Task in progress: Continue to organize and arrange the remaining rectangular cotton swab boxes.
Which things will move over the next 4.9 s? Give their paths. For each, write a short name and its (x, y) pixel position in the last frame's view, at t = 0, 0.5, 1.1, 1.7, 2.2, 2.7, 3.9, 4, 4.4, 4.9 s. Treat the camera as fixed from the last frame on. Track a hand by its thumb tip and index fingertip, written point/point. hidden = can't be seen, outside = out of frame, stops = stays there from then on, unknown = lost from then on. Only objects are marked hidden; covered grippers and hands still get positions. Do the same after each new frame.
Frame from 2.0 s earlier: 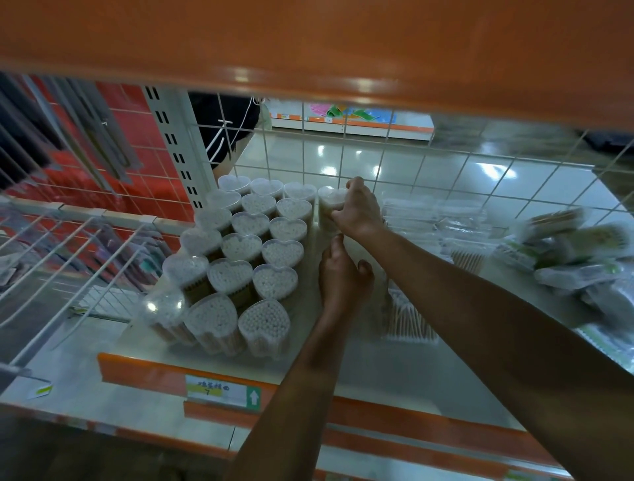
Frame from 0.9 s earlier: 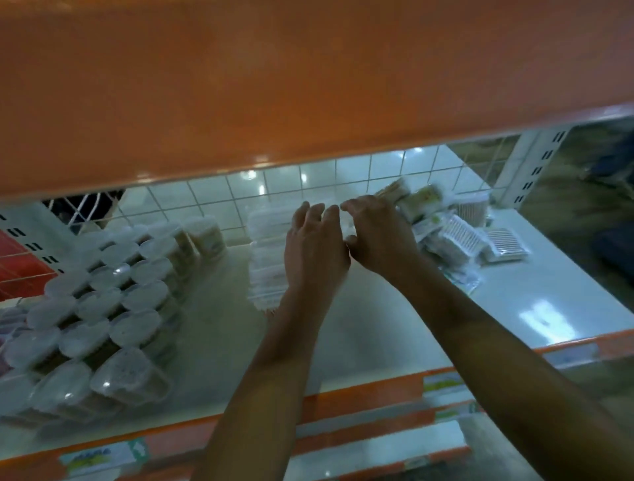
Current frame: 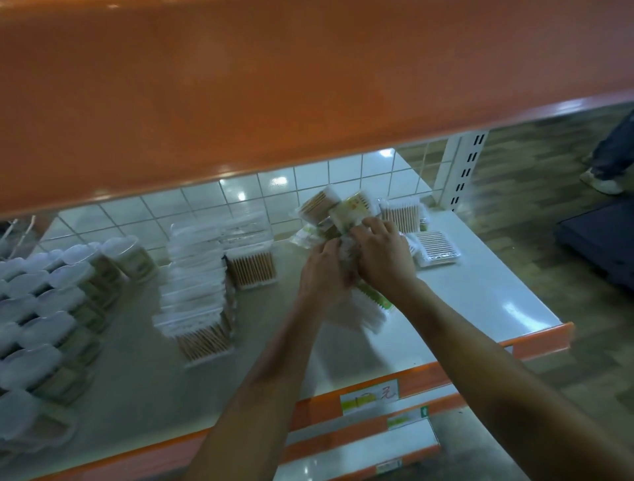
cotton swab packet with green label: (349, 253) (338, 266) (323, 260) (310, 262) (283, 271) (275, 268) (252, 274) stops
heart-shaped cotton swab tub: (354, 211) (354, 211) (354, 211) (354, 211) (354, 211) (354, 211) (354, 211) (354, 211) (354, 211) (345, 222)
left hand: (355, 270)/(344, 242) (337, 258)/(331, 260) (323, 282)/(305, 268) (314, 292)/(292, 265) (283, 284)/(284, 274) (282, 305)/(253, 282) (284, 309)/(264, 282) (286, 307)/(267, 278) (310, 293)/(299, 261) (335, 278)/(326, 243)
right hand: (361, 251)/(356, 231) (353, 259)/(345, 253) (347, 265)/(345, 236) (317, 261)/(322, 246) (290, 274)/(301, 250) (280, 274)/(284, 270) (266, 275)/(276, 262) (270, 271)/(281, 255) (303, 257)/(307, 237) (345, 232)/(350, 206)

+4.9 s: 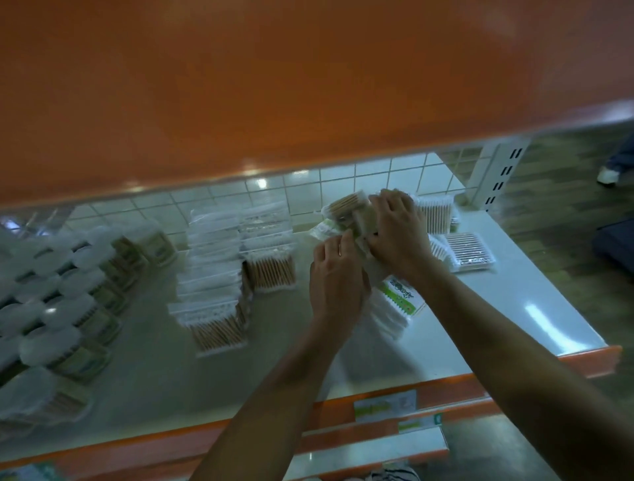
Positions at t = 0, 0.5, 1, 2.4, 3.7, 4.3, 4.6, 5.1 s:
heart-shaped cotton swab tub: (369, 218) (371, 223) (367, 233) (302, 223) (166, 251) (135, 262) (131, 269) (133, 268)
left hand: (355, 276)/(347, 239) (360, 267)/(348, 229) (347, 223)/(352, 227) (316, 247)/(277, 202) (177, 265)/(167, 235) (162, 301)/(130, 276) (170, 309)/(123, 281) (169, 301)/(133, 278)
right hand: (368, 228)/(375, 201) (375, 233)/(377, 201) (372, 246)/(372, 212) (317, 218)/(317, 189) (160, 253)/(156, 222) (124, 272)/(131, 224) (121, 280)/(126, 243) (114, 279)/(136, 239)

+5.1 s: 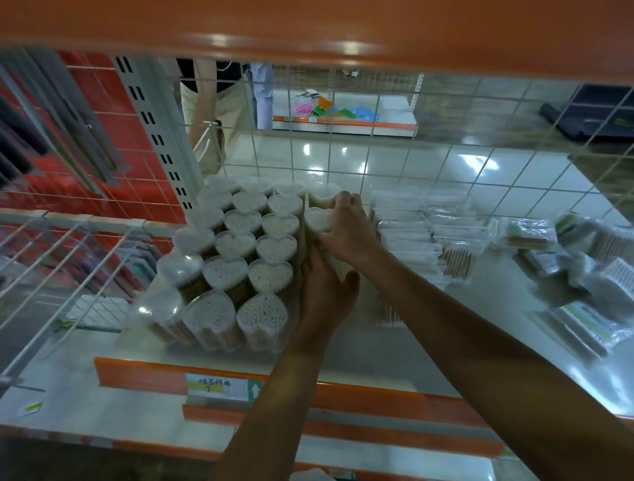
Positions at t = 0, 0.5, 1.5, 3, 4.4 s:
cotton swab packet with green label: (614, 284) (614, 284) (614, 284) (614, 284) (600, 280)
cotton swab packet with green label: (592, 325) (592, 325) (592, 325) hidden (577, 320)
left hand: (354, 265)/(317, 234) (355, 270)/(327, 236) (361, 270)/(338, 242) (555, 301)/(557, 263) (599, 321)/(589, 275)
right hand: (310, 231)/(332, 199) (312, 224)/(329, 197) (321, 208)/(334, 183) (566, 300)/(557, 267) (633, 303)/(627, 276)

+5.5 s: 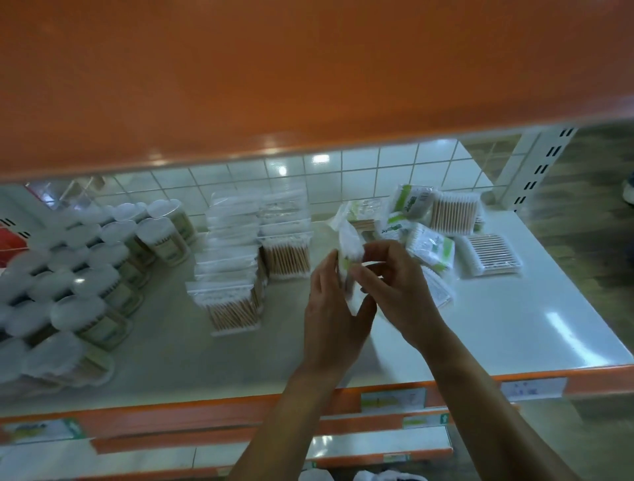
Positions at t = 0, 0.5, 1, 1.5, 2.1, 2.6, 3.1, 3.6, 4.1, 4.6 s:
cotton swab packet with green label: (350, 256) (310, 261) (293, 259) (283, 265) stops
cotton swab packet with green label: (436, 288) (436, 288) (436, 288) (436, 288) (436, 288) (436, 288) (436, 288) (436, 288) (409, 288) (395, 291)
left hand: (374, 291)/(342, 250) (311, 284)/(312, 268) (319, 304)/(273, 270) (318, 307)/(272, 269) (316, 311)/(283, 274) (316, 310)/(287, 277) (323, 318)/(301, 283) (377, 316)/(358, 278) (426, 322)/(384, 269) (393, 319)/(375, 274)
right hand: (350, 266)/(357, 252) (327, 274)/(324, 257) (311, 271)/(310, 259) (304, 272)/(307, 260) (304, 271)/(308, 262) (302, 272)/(308, 263) (307, 270)/(319, 256) (368, 275)/(369, 262) (424, 289)/(423, 271) (418, 288)/(428, 263)

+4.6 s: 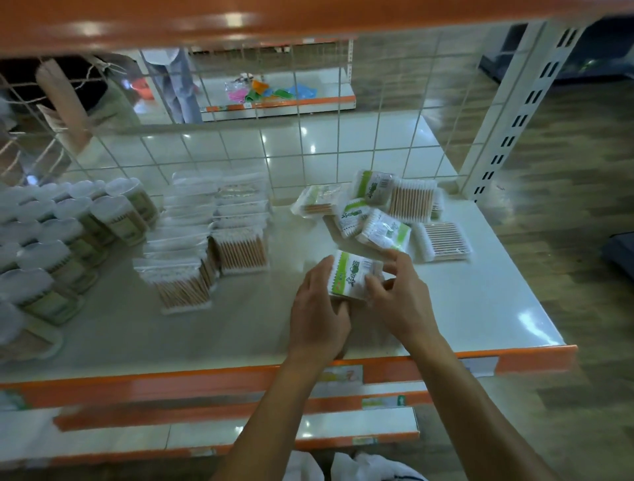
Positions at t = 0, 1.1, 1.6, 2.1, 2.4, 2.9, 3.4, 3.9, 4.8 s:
cotton swab packet with green label: (355, 277) (282, 277) (261, 281) (249, 273) (235, 268) (229, 264) (222, 265) (220, 258) (220, 258)
left hand: (342, 301)/(328, 257) (265, 272)/(284, 269) (240, 296)/(245, 271) (253, 314)/(224, 271) (246, 314)/(219, 270) (245, 311)/(223, 268) (247, 314)/(224, 269) (271, 314)/(268, 274) (274, 307)/(275, 276)
right hand: (367, 271)/(380, 247) (276, 295)/(286, 277) (261, 301)/(288, 267) (261, 284)/(278, 257) (252, 280)/(264, 258) (250, 272)/(262, 255) (247, 271)/(263, 256) (294, 235)/(316, 223) (327, 222)/(343, 215)

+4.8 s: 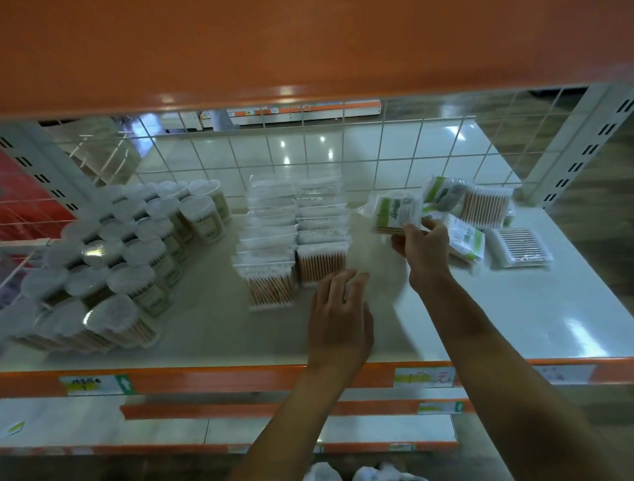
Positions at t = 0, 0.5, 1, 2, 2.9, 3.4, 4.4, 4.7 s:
cotton swab packet with green label: (394, 212) (404, 237) (385, 248) (339, 275) (321, 270) stops
cotton swab packet with green label: (371, 209) (371, 209) (371, 209) (371, 209) (371, 209) (371, 209) (387, 210) (392, 224)
left hand: (360, 306)/(362, 276) (365, 300)/(362, 269) (381, 260)/(390, 245) (336, 310)/(311, 277) (335, 320)/(330, 290) (359, 299)/(357, 275) (400, 288)/(387, 248) (385, 289)/(384, 235)
right hand: (404, 226)/(416, 219) (399, 263)/(403, 248) (389, 265)/(400, 241) (351, 286)/(355, 270) (344, 277)/(350, 266) (389, 229)/(388, 207) (400, 224)/(399, 205) (398, 234)/(400, 222)

